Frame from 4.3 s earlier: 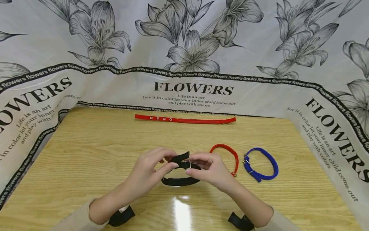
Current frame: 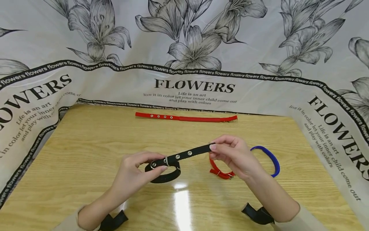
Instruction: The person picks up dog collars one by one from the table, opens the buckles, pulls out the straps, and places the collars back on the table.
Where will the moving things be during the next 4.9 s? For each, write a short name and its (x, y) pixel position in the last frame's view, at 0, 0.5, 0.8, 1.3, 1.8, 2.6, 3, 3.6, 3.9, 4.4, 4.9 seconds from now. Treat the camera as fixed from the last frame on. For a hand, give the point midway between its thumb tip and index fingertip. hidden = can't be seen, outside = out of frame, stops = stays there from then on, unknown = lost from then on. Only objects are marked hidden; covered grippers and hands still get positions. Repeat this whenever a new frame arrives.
black dog collar: (167, 166) (167, 164) (169, 159) (171, 159) (174, 160) (176, 156) (176, 157) (176, 157) (177, 158) (176, 163) (175, 165)
left hand: (172, 163) (172, 160) (170, 152) (171, 148) (171, 149) (167, 151) (170, 151) (168, 150) (168, 151) (172, 152) (173, 153)
right hand: (217, 146) (214, 147) (198, 154) (189, 160) (194, 158) (201, 152) (201, 154) (202, 152) (204, 152) (201, 157) (201, 157)

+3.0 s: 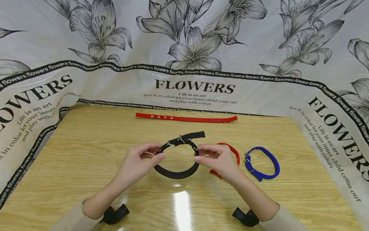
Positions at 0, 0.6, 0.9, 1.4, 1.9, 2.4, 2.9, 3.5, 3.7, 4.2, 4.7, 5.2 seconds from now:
black dog collar: (176, 157) (176, 158) (177, 158) (176, 163) (175, 165) (177, 165) (176, 168) (179, 163) stops
left hand: (170, 151) (169, 151) (169, 151) (172, 152) (173, 153) (172, 153) (174, 155) (169, 151) (167, 148) (154, 138) (145, 132) (140, 130)
right hand: (201, 154) (202, 153) (204, 153) (201, 157) (201, 157) (202, 157) (200, 160) (206, 153) (208, 152) (214, 146) (222, 140) (226, 136)

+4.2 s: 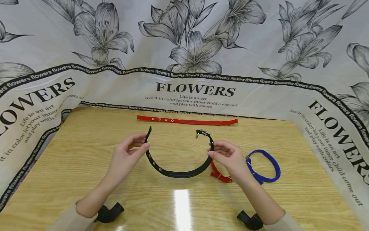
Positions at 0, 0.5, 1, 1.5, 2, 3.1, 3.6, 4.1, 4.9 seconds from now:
black dog collar: (180, 164) (180, 166) (179, 165) (180, 153) (180, 140) (188, 130) stops
left hand: (155, 140) (146, 133) (141, 132) (137, 127) (130, 127) (141, 125) (145, 123) stops
right hand: (214, 148) (222, 142) (227, 138) (232, 137) (241, 131) (246, 126) (242, 125) (242, 128) (241, 128)

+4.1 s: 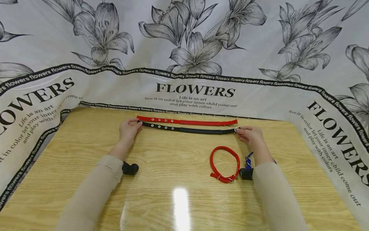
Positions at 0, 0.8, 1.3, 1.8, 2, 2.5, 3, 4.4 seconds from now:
left hand: (147, 121) (147, 123) (147, 122) (146, 122) (143, 121) (152, 123) (172, 141) (222, 174)
right hand: (242, 128) (241, 129) (241, 130) (241, 129) (246, 127) (256, 130) (251, 147) (228, 178)

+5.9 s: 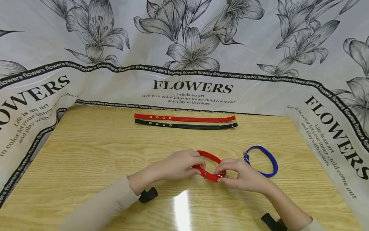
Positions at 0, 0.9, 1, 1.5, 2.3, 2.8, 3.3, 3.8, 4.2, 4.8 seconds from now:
red dog collar: (209, 166) (197, 165) (196, 163) (199, 164) (194, 164) (191, 166) (189, 165) (196, 163) (196, 164) (191, 157)
left hand: (207, 172) (201, 169) (202, 167) (207, 164) (204, 163) (200, 166) (198, 164) (195, 160) (195, 163) (184, 151)
right hand: (221, 177) (206, 169) (206, 167) (207, 164) (205, 163) (203, 165) (205, 162) (205, 159) (205, 159) (213, 158)

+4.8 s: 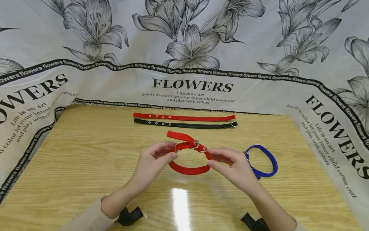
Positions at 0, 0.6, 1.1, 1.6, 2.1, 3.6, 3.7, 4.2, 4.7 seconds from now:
left hand: (183, 150) (186, 156) (187, 158) (185, 153) (186, 155) (181, 154) (183, 156) (179, 154) (182, 157)
right hand: (213, 158) (213, 157) (213, 156) (214, 150) (212, 151) (211, 154) (210, 155) (209, 156) (206, 156)

